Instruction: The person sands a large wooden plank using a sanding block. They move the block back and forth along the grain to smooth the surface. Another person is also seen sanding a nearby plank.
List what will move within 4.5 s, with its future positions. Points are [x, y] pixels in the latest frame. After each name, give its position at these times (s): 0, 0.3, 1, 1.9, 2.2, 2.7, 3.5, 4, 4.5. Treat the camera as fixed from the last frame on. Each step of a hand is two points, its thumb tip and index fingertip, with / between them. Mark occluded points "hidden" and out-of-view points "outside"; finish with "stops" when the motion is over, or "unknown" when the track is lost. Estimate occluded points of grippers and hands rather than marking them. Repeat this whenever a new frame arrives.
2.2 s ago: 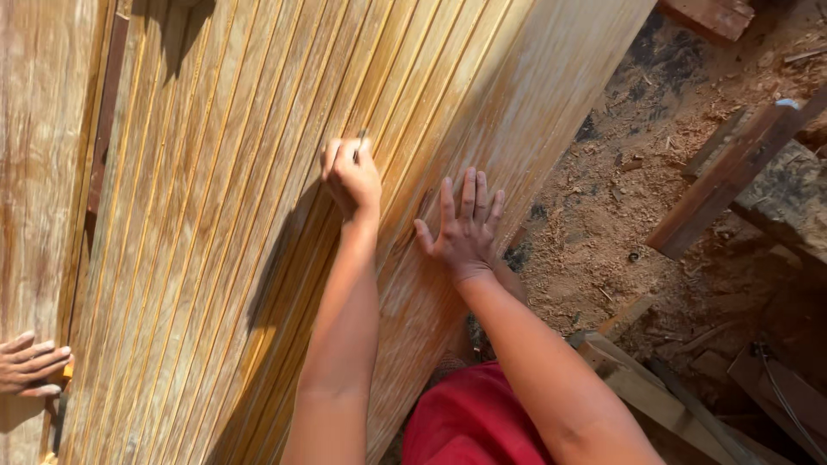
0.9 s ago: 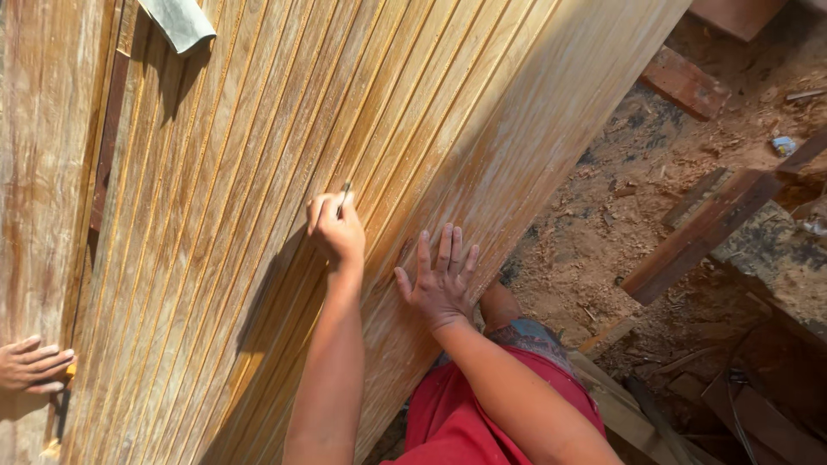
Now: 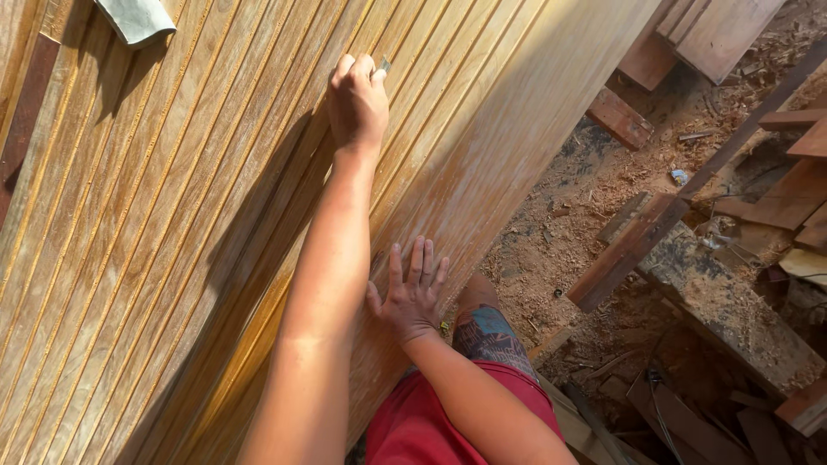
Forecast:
small folded sandpaper strip: [382, 67] [305, 213] [432, 242] [399, 91] [341, 206] [331, 216] [284, 311] [269, 332] [268, 334]
left hand: [375, 78]/[368, 81] [308, 210]/[303, 217] [412, 243]/[424, 254] [316, 373]/[297, 408] [308, 374]/[293, 412] [311, 375]/[296, 413] [311, 377]/[294, 414] stops
right hand: [369, 286]/[398, 249] [374, 290]/[393, 248] [451, 242]/[438, 233] [412, 79]/[399, 86] [353, 189]/[342, 199] [341, 213]/[330, 220] [299, 289]/[291, 300] [281, 312]/[276, 320] [272, 324]/[267, 328]

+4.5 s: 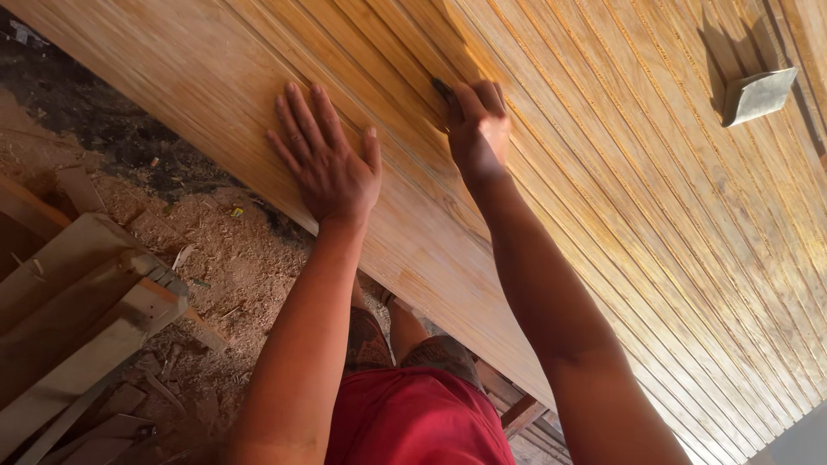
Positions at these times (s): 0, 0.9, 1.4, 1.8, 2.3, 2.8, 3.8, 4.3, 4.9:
small folded sandpaper strip: [443, 89] [442, 88] outside [373, 10] [376, 11] [361, 2] outside outside outside
left hand: [370, 125]/[310, 85] [288, 54]/[215, 0] outside outside outside outside outside outside outside
right hand: [456, 100]/[456, 95] [455, 100]/[446, 89] [377, 26]/[369, 9] [382, 19]/[383, 12] [383, 29]/[381, 14] [365, 12]/[367, 2] outside outside outside

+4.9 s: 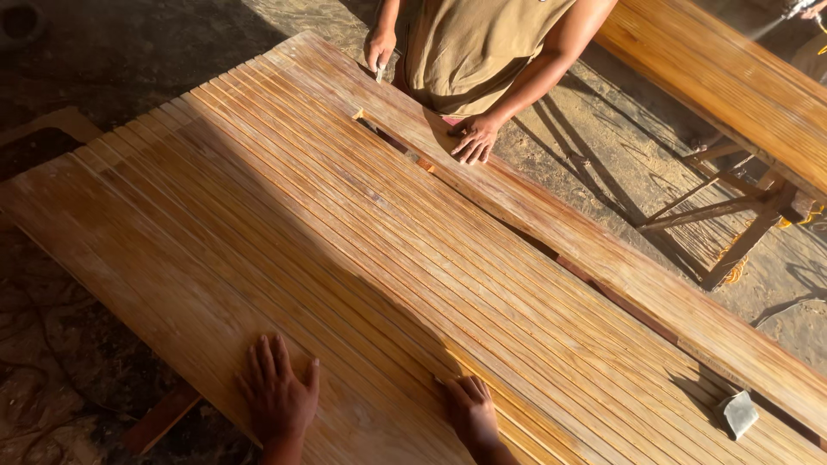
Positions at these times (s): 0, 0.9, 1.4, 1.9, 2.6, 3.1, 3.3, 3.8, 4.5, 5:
small folded sandpaper strip: [439, 381] [392, 335] [409, 341] [433, 367] [352, 295] [380, 333] [335, 282] [308, 271] [289, 258] [240, 221]
left hand: [316, 353]/[274, 330] [315, 353]/[272, 330] [312, 346]/[271, 325] [311, 349]/[271, 327] [309, 348]/[269, 325] [210, 285]/[175, 263] [209, 272]/[170, 252] stops
right hand: [443, 383]/[443, 372] [395, 341]/[395, 335] [405, 342]/[404, 336] [421, 361]/[421, 354] [345, 293]/[341, 282] [365, 323]/[361, 313] [333, 285]/[326, 273] [305, 274]/[299, 261] [288, 260]/[280, 247] [232, 219]/[226, 207]

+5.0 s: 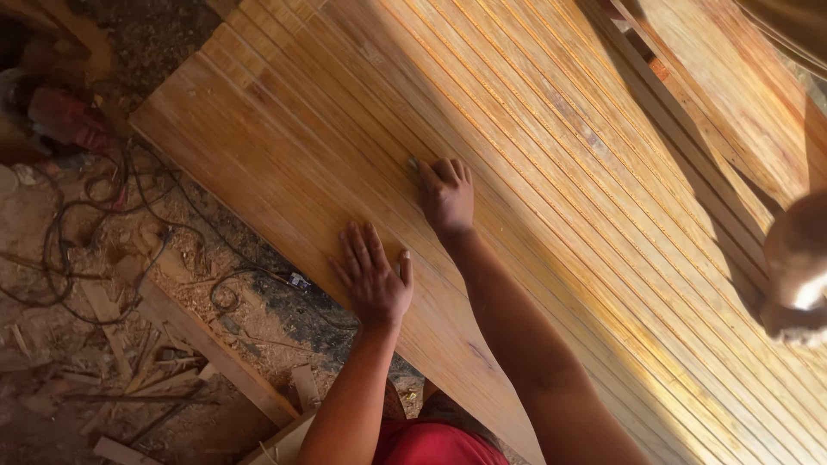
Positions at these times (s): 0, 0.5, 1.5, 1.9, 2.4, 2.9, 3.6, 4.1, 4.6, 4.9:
small folded sandpaper strip: [416, 165] [428, 184] [573, 346] [505, 276] [514, 269] [513, 287] [561, 338] [567, 342] [577, 352] [586, 359]
left hand: [404, 253]/[364, 225] [403, 250]/[367, 220] [410, 251]/[373, 220] [409, 249]/[373, 219] [439, 272]/[435, 234] [557, 326]/[559, 322] [615, 384]/[618, 385] [617, 388]/[620, 389] [627, 399]/[626, 396] [631, 400]/[630, 398]
right hand: [429, 186]/[425, 172] [439, 195]/[438, 175] [597, 367]/[597, 360] [530, 301]/[538, 291] [628, 437]/[663, 451] outside outside stops

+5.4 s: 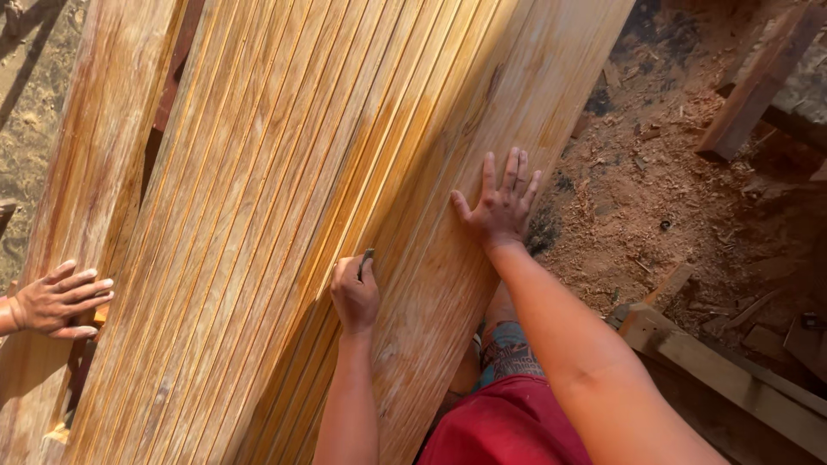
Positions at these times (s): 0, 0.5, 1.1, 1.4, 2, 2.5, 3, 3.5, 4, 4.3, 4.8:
small folded sandpaper strip: [366, 261] [363, 274] [390, 212] [362, 287] [378, 249] [372, 250] [376, 244] [385, 218] [385, 225] [425, 115] [429, 101]
left hand: [366, 260]/[365, 259] [365, 263]/[362, 267] [386, 214]/[384, 219] [366, 270]/[363, 273] [377, 243]/[375, 250] [378, 238]/[377, 242] [388, 226]/[387, 230] [397, 202]/[396, 205] [400, 194]/[400, 196] [437, 110]/[437, 119] [441, 91]/[440, 98]

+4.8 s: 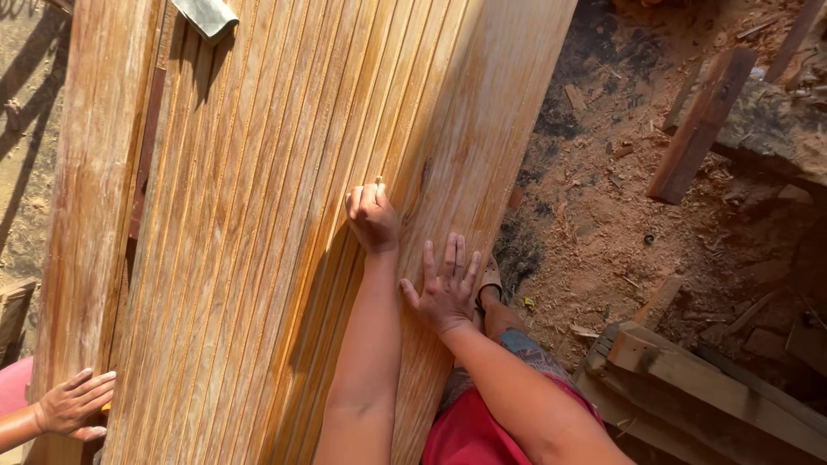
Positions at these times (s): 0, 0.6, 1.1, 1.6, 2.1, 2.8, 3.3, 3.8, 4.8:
small folded sandpaper strip: [379, 185] [372, 200] [381, 187] [385, 177] [387, 176] [419, 70] [432, 22] outside [393, 161]
left hand: [377, 191]/[379, 196] [369, 215]/[371, 219] [378, 195]/[378, 202] [383, 179]/[384, 187] [388, 164]/[390, 173] [420, 74]/[417, 81] [431, 29]/[427, 35] outside [397, 148]/[396, 154]
right hand: [406, 282]/[432, 242] [405, 283]/[431, 245] [403, 287]/[429, 247] [411, 285]/[429, 243] [500, 69]/[527, 33] [498, 78]/[523, 42] [499, 75]/[523, 38] [502, 67]/[527, 27] [500, 78]/[525, 39]

